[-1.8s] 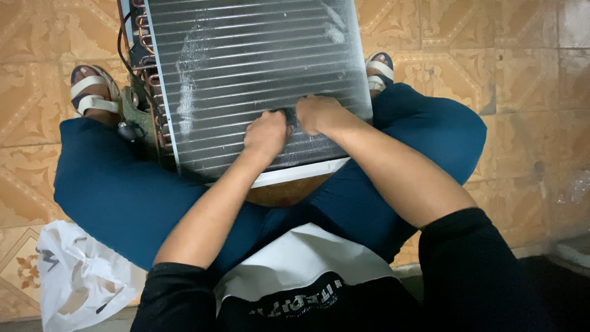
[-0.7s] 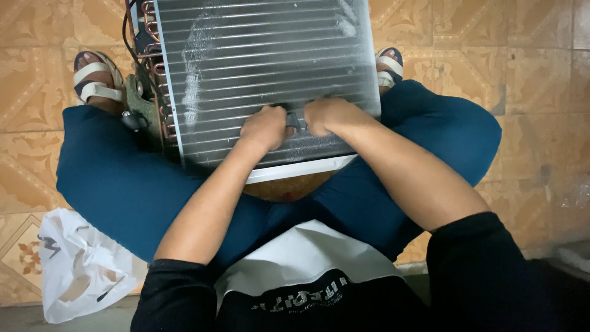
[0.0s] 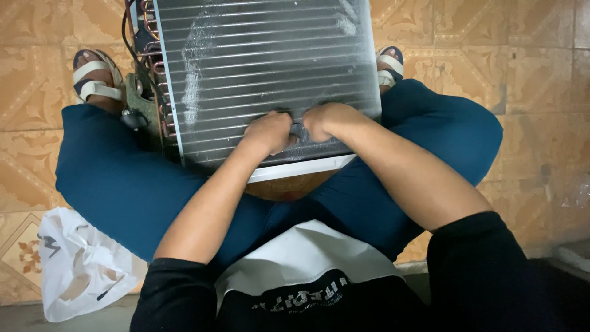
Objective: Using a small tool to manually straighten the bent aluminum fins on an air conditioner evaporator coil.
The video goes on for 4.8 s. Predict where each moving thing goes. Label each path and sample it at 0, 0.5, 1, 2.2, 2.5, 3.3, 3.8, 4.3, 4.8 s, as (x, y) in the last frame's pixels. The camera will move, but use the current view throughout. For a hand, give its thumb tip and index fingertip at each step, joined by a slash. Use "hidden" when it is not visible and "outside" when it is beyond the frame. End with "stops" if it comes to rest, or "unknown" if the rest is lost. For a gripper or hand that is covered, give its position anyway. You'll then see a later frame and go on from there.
left hand: (293, 142)/(281, 138) (296, 140)/(283, 141) (283, 146)/(279, 149) (285, 146)/(280, 151) (286, 144)/(280, 149) (283, 138)/(283, 142) stops

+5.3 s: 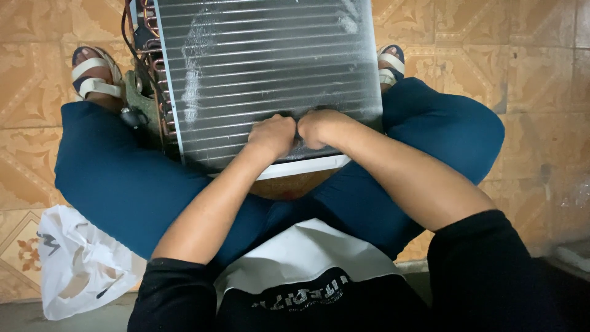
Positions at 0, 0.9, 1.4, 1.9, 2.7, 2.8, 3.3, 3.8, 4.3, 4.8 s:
left hand: (283, 139)/(283, 142) (284, 138)/(277, 136) (286, 134)/(284, 134) (293, 138)/(288, 130) (294, 140)/(290, 132) (294, 139)/(290, 132) (296, 140)/(290, 134) (298, 129)/(292, 122) (290, 136)/(285, 124) (295, 134)/(289, 122)
right hand: (317, 139)/(315, 139) (325, 131)/(324, 134) (325, 135)/(322, 135) (320, 133)/(316, 130) (318, 134)/(315, 133) (318, 132)/(315, 132) (315, 136)/(312, 136) (322, 123)/(321, 125) (327, 128)/(326, 133) (324, 123)/(325, 125)

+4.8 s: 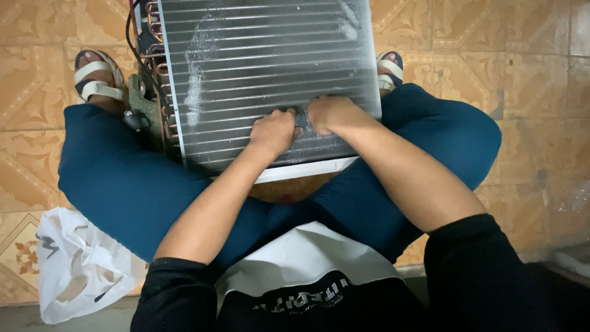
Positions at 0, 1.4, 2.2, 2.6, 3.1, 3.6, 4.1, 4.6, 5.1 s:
small flat gray metal blade: (299, 120) (301, 117) (301, 121) (299, 117) (289, 123) (294, 130) stops
small thin gray metal blade: (308, 124) hidden hidden hidden (302, 127) (302, 134) stops
left hand: (296, 132)/(289, 120) (296, 129)/(289, 125) (290, 130)/(289, 134) (300, 128)/(293, 125) (283, 134)/(275, 130) (279, 142)/(278, 142) (281, 140)/(278, 143) (287, 141)/(281, 147) (290, 143)/(283, 145)
right hand: (324, 121)/(325, 124) (326, 126)/(327, 130) (322, 126)/(323, 130) (317, 126)/(320, 128) (316, 132)/(320, 133) (311, 138)/(312, 133) stops

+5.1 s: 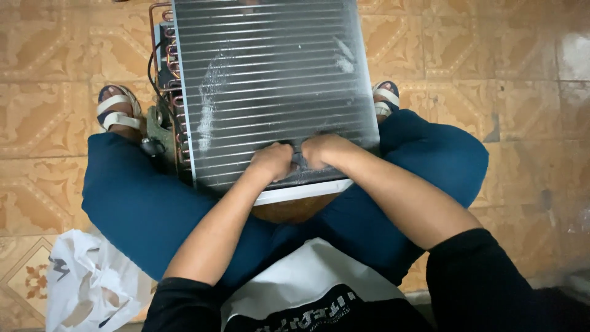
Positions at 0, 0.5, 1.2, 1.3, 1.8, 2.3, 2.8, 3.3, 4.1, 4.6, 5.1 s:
small thin gray metal blade: (303, 161) (302, 162) (303, 157) (304, 156) (304, 152) (317, 157) (307, 165) (305, 167) (303, 168) (303, 169) (302, 160)
left hand: (292, 168)/(285, 169) (294, 169)/(285, 168) (291, 167)/(285, 168) (293, 170)/(288, 167) (295, 159)/(292, 156) (285, 173)/(278, 164) (285, 172)/(283, 170) (284, 173)/(284, 172) (283, 172)/(284, 175) (282, 173)/(283, 176) (289, 173)/(287, 171)
right hand: (310, 165)/(311, 156) (310, 164)/(310, 156) (312, 171)/(311, 164) (313, 170)/(312, 163) (311, 160)/(316, 158) (322, 165)/(322, 160) (316, 167)/(317, 170) (314, 167)/(317, 172) (315, 170)/(316, 175) stops

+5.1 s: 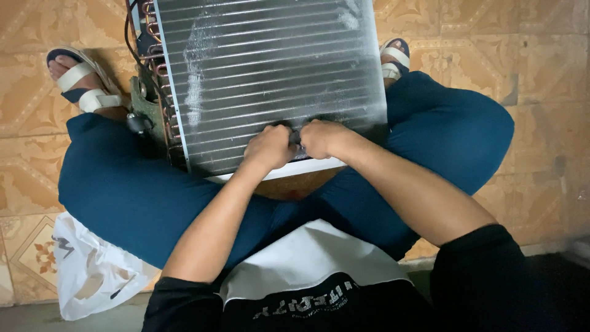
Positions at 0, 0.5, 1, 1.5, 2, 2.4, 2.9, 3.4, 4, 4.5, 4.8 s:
small flat gray metal blade: (294, 136) (289, 127) (291, 129) (293, 131) (287, 118) (292, 118) (293, 121) (289, 118) (308, 124) (311, 130) (308, 130)
small thin gray metal blade: (303, 135) (303, 125) (302, 130) (301, 132) (301, 114) (304, 116) (305, 120) (301, 115) (320, 126) (321, 130) (318, 132)
left hand: (288, 150)/(287, 147) (286, 139)/(280, 133) (286, 141)/(281, 138) (281, 140)/(282, 142) (287, 130)/(282, 124) (290, 130)/(286, 126) (289, 133)/(285, 129) (290, 129)/(286, 125) (306, 135)/(302, 127) (309, 140)/(304, 136) (305, 142)/(301, 137)
right hand: (315, 146)/(317, 154) (317, 129)/(319, 128) (316, 132)/(315, 128) (313, 133)/(313, 130) (312, 125)/(313, 120) (316, 124)/(316, 116) (315, 123)/(316, 118) (311, 125)/(313, 124) (337, 122)/(338, 126) (340, 131)/(340, 134) (330, 134)/(337, 134)

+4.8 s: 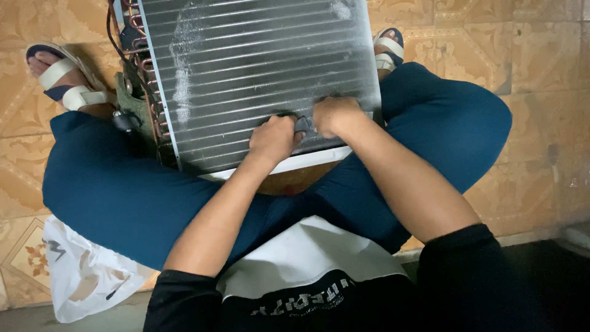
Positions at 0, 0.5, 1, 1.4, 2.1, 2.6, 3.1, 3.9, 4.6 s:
left hand: (298, 137)/(294, 132) (299, 140)/(295, 133) (298, 140)/(294, 134) (297, 140)/(292, 138) (301, 139)/(299, 141) (295, 137)/(290, 136) (298, 140)/(294, 137) (295, 141)/(290, 143) (297, 141)/(290, 143)
right hand: (324, 128)/(331, 128) (318, 131)/(329, 129) (317, 128)/(327, 129) (321, 130)/(328, 130) (314, 134)/(322, 132) (324, 130)/(329, 131) (322, 133)/(326, 134) stops

